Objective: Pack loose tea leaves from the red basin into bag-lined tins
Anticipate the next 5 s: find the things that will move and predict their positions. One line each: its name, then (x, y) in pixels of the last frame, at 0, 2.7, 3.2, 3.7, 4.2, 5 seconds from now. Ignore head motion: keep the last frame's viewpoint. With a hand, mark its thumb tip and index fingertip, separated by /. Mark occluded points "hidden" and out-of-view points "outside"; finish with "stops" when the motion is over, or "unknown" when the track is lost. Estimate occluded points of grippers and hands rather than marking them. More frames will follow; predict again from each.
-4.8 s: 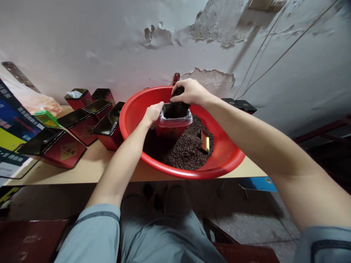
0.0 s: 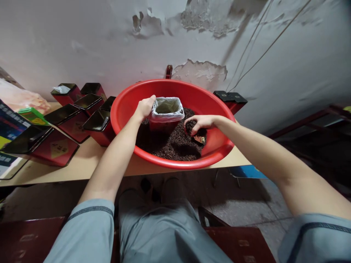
handful of dark tea leaves: hidden hidden (205, 109) (170, 92) (167, 96) (167, 109)

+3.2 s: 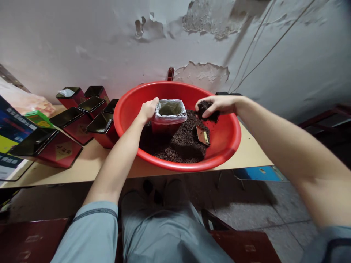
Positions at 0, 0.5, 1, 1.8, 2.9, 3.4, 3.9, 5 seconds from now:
handful of dark tea leaves: (207, 110) (173, 94) (169, 98) (169, 110) (171, 139) (172, 151) (206, 110) (187, 126)
left hand: (158, 96)/(156, 110) (156, 97)/(157, 109) (157, 97)/(157, 108) (158, 97)/(158, 109) (168, 86)/(167, 99) (150, 86)/(150, 100) (157, 99)/(156, 106) (154, 86)/(151, 88)
right hand: (200, 120)/(197, 112) (163, 107)/(164, 100) (162, 108)/(163, 101) (178, 110)/(175, 105) (180, 163)/(168, 149) (175, 152)/(170, 155) (201, 117)/(198, 116) (183, 133)/(185, 120)

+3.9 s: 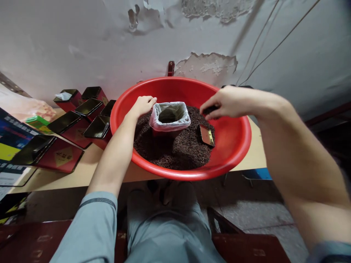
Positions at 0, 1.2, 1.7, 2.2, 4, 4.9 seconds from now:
handful of dark tea leaves: (210, 110) (190, 125) (189, 111) (175, 100) (190, 113) hidden
left hand: (156, 98)/(155, 106) (151, 85)/(149, 87) (147, 107)/(146, 115) (147, 115)/(146, 120) (145, 119)/(147, 120) (150, 132)/(149, 124)
right hand: (204, 117)/(201, 117) (185, 133)/(188, 118) (187, 110)/(185, 106) (173, 107)/(164, 101) (186, 114)/(184, 109) (184, 97)/(181, 94)

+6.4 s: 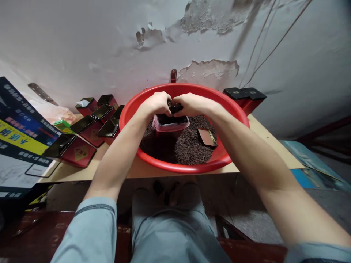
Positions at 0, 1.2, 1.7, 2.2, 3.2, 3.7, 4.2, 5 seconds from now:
handful of dark tea leaves: (174, 107) (187, 141) (188, 132) (173, 100) (190, 154) (192, 156) (193, 143) (172, 109)
left hand: (169, 118)/(171, 107) (151, 149)/(154, 136) (145, 135)/(149, 127) (164, 114)/(168, 103) (154, 150)/(154, 137) (150, 161)/(156, 144) (146, 147)/(153, 138) (174, 117)/(174, 104)
right hand: (175, 116)/(171, 109) (184, 144)/(179, 136) (185, 132)/(180, 128) (177, 109)/(177, 107) (190, 170)/(183, 148) (192, 169)/(184, 152) (192, 151)/(188, 147) (167, 111)/(167, 106)

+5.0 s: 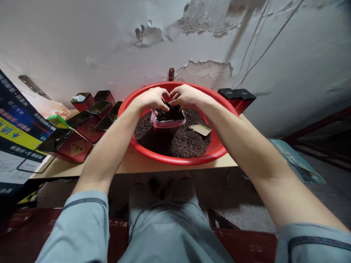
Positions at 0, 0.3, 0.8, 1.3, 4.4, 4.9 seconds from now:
left hand: (172, 113)/(172, 101) (160, 123)/(157, 97) (166, 120)/(166, 100) (160, 126)/(161, 105) unknown
right hand: (165, 107)/(166, 102) (175, 112)/(172, 99) (175, 119)/(176, 94) (174, 125)/(171, 102) (176, 131)/(173, 106) (176, 131)/(170, 106)

